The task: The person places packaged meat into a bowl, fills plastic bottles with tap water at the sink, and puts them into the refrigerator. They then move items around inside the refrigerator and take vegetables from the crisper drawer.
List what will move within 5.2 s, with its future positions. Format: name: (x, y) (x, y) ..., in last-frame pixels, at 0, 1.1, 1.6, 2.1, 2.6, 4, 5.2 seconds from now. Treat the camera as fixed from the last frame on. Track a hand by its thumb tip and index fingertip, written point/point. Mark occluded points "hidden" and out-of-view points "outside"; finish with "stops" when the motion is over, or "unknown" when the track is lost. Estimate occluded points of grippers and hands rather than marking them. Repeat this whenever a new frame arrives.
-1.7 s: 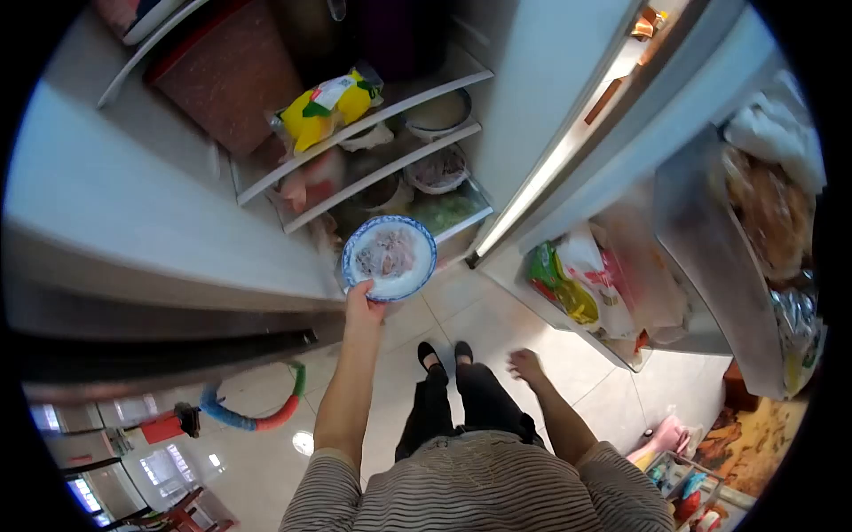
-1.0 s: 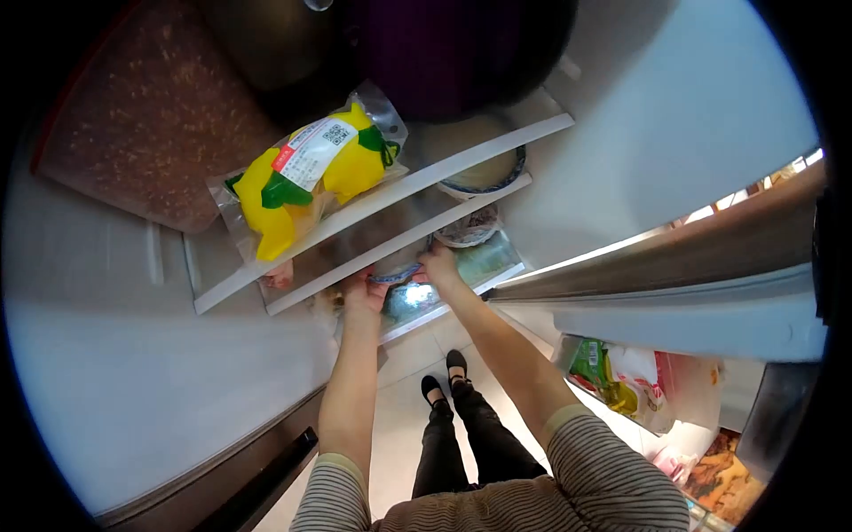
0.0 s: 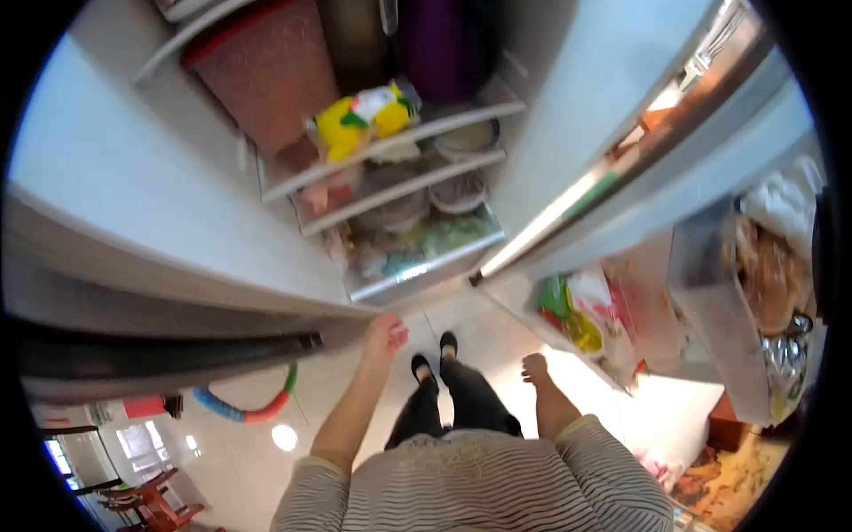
clear crisper drawer: (423, 258) (423, 258) (422, 263) (430, 292) (433, 300) stops
blue-rimmed bowl of chopped greens: hidden hidden hidden (383, 255) (383, 255) (413, 310) (363, 263)
left hand: (389, 317)/(391, 314) (407, 309)/(401, 304) (409, 286)/(406, 278) (420, 335)/(417, 324) (424, 346)/(422, 336) (401, 334)/(398, 324) (354, 275)/(351, 273)
right hand: (522, 358)/(523, 360) (568, 354)/(576, 350) (580, 350)/(581, 340) (595, 332)/(592, 325) (605, 324)/(602, 317) (428, 309)/(434, 290) (462, 300)/(466, 274)

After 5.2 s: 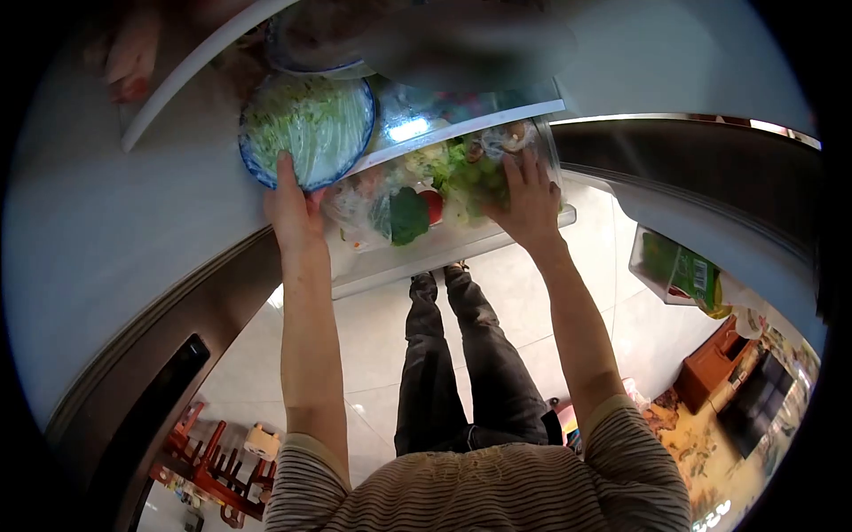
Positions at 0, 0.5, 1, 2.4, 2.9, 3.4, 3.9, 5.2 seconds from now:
plastic bag of green vegetables: (487, 186) (468, 190) (445, 217) (445, 217) (445, 217) (421, 216) (385, 210) (360, 227)
plastic bag of brown mushrooms: (510, 140) (510, 140) (510, 140) (502, 160) (505, 158) (503, 158) (503, 157) (523, 155)
clear bag with pale vegetable: (353, 210) (351, 197) (367, 198) (350, 201) (366, 210) (345, 208) (345, 208) hidden
left hand: (284, 155)/(285, 151) (396, 202)/(371, 176) (375, 225)/(372, 212) (373, 207)/(327, 188) (386, 223)/(363, 186) (398, 203)/(392, 193) (345, 213)/(357, 206) (354, 211)/(335, 197)
right hand: (493, 201)/(509, 156) (462, 214)/(456, 195) (463, 176)/(465, 158) (496, 191)/(517, 147) (517, 183)/(521, 151) (513, 184)/(519, 154) (516, 182)/(520, 153) (538, 166)/(546, 144)

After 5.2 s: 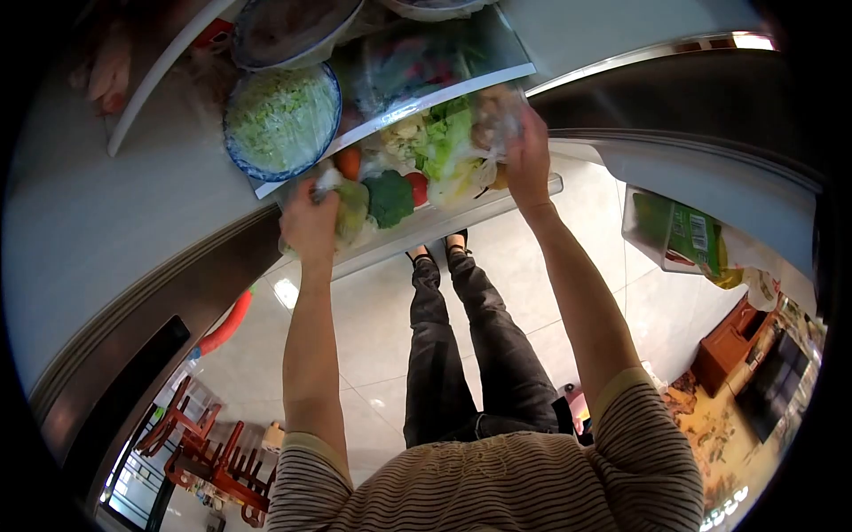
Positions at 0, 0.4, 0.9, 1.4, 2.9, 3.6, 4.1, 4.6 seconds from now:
head of broccoli: (387, 198) (375, 197) (375, 202) (418, 163) (323, 290) (334, 280) (340, 286) (353, 291)
plastic bag of green vegetables: (341, 210) (326, 206) (322, 209) (351, 197) (375, 175) (380, 181) (381, 190) (381, 190)
left hand: (332, 194)/(314, 182) (299, 204)/(284, 200) (298, 213)/(285, 208) (336, 206)/(318, 188) (300, 326)/(335, 297) (310, 315)/(349, 287) (316, 322)/(355, 290) (327, 321)/(367, 296)
right hand: (512, 131)/(518, 108) (383, 195)/(390, 164) (363, 200)/(391, 175) (475, 145)/(459, 142) (340, 224)/(311, 202) (359, 229)/(350, 226) (453, 150)/(451, 128) (406, 146)/(418, 113)

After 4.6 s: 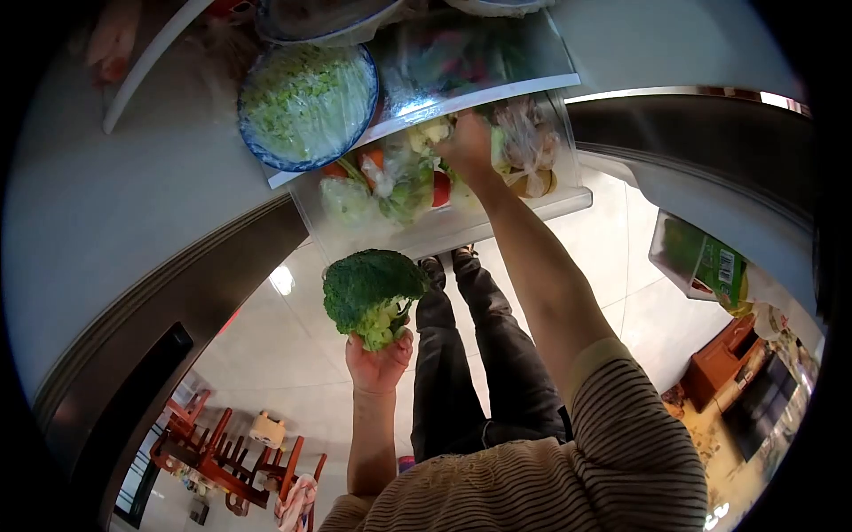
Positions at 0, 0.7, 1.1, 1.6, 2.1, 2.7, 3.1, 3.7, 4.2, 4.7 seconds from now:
head of broccoli: (373, 297) (355, 288) (363, 257) (371, 266) (392, 191) (362, 193) stops
large white cauliflower head: (429, 136) (473, 128) (457, 139) (434, 135) (434, 135) (434, 135) (431, 128) (443, 123) (469, 121) (466, 119)
left hand: (343, 328)/(386, 302) (330, 320)/(369, 292) (341, 288)/(369, 268) (348, 297)/(376, 278) (370, 207)/(372, 201) (459, 150)/(448, 147) (460, 142)/(439, 158) (446, 163)/(436, 153) (473, 119)/(446, 96) (470, 123)/(437, 103)
right hand: (434, 143)/(450, 110) (477, 127)/(509, 102) (457, 153)/(485, 113) (504, 146)/(521, 104) (514, 168)/(521, 155) (534, 155)/(542, 144) (526, 157)/(542, 131) (518, 161)/(535, 137) (514, 164)/(529, 144) (515, 167)/(527, 147)

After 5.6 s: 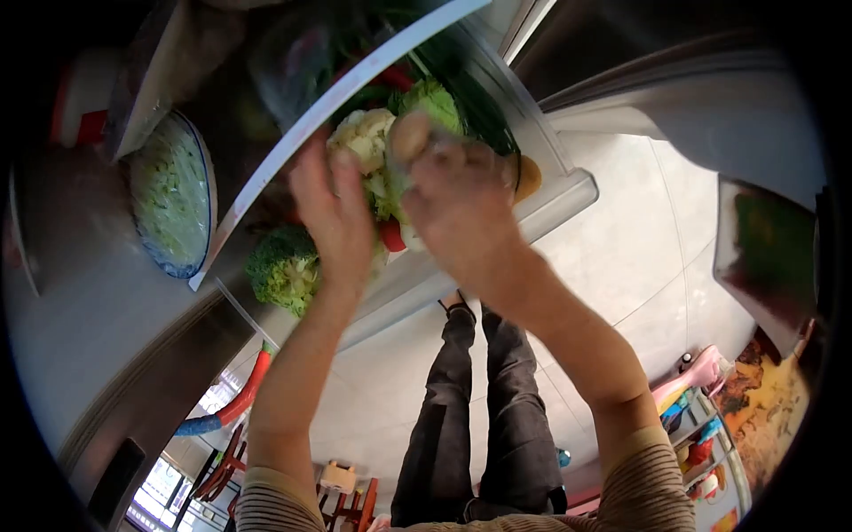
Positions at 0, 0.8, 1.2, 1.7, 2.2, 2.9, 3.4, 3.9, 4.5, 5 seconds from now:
plastic bag of brown mushrooms: (419, 149) (390, 227) (328, 217) stops
large white cauliflower head: (363, 144) (320, 156) stops
small green-stemmed cauliflower piece: hidden hidden hidden hidden hidden hidden hidden hidden (442, 135) (462, 155)
leafy napa cabbage: (429, 109) (429, 109) (425, 119) (329, 163) (335, 178) (361, 189) (354, 200) (332, 207) (325, 218) (335, 179)
left hand: (344, 150)/(330, 131) (335, 226)/(331, 202) (451, 178)/(416, 132) (377, 206)/(313, 172) (374, 214)/(316, 183) (398, 258)/(336, 215) (388, 257)/(321, 219) (372, 264)/(306, 237) (356, 275)/(295, 250) (355, 238)/(298, 199)
right hand: (424, 206)/(422, 196) (462, 155)/(459, 136) (441, 123)/(448, 120) (323, 212)/(348, 162) (387, 156)/(395, 132) (416, 146)/(422, 138) (430, 139)/(435, 129) (399, 170)/(400, 136) (464, 131)/(478, 101) (534, 133)/(518, 105)

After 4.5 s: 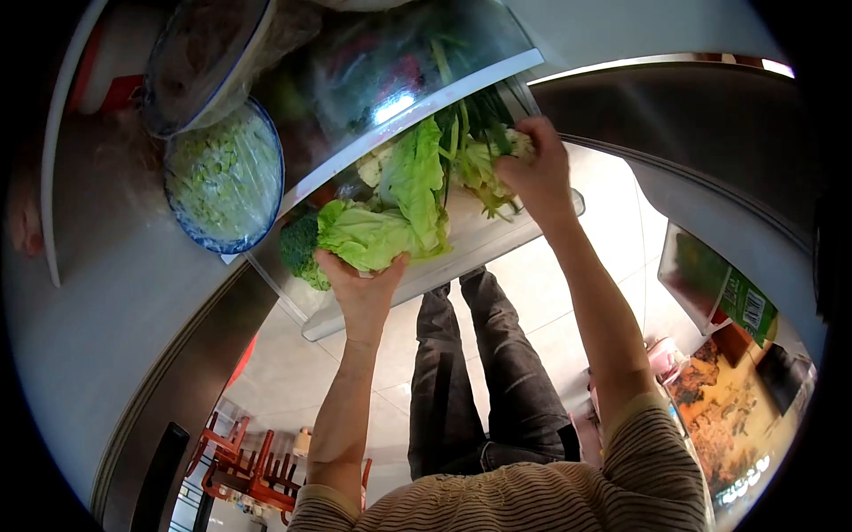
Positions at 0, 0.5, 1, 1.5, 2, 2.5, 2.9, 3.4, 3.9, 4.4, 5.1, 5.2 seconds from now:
large white cauliflower head: (375, 165) (375, 165) (375, 165) (375, 165) (375, 165) (383, 177) (419, 178) (422, 201) (406, 219) (410, 241) (406, 226) (404, 237)
small green-stemmed cauliflower piece: (495, 165) (519, 191) (433, 267) (344, 279) (330, 288) (319, 305) (307, 304) (334, 246) (375, 167) stops
leafy napa cabbage: (391, 210) (421, 187) (423, 176) (440, 141) (463, 149) (470, 146) stops
left hand: (403, 254)/(349, 232) (418, 228)/(373, 194) (418, 259)/(379, 214) (330, 285)/(335, 254) (330, 302)/(334, 259) (302, 302)/(320, 271) (305, 308)/(307, 279) (394, 257)/(356, 235) (382, 252)/(365, 222) (401, 269)/(333, 252) (406, 252)/(328, 230) (393, 245)/(315, 230)
right hand: (501, 157)/(512, 133) (558, 178)/(548, 152) (492, 242)/(471, 201) (375, 189)/(367, 172) (411, 170)/(406, 137) (402, 193)/(395, 145) (457, 196)/(474, 140) (488, 234)/(506, 158) (473, 258)/(475, 171) (447, 238)/(434, 201) (453, 214)/(423, 182) (448, 214)/(417, 183)

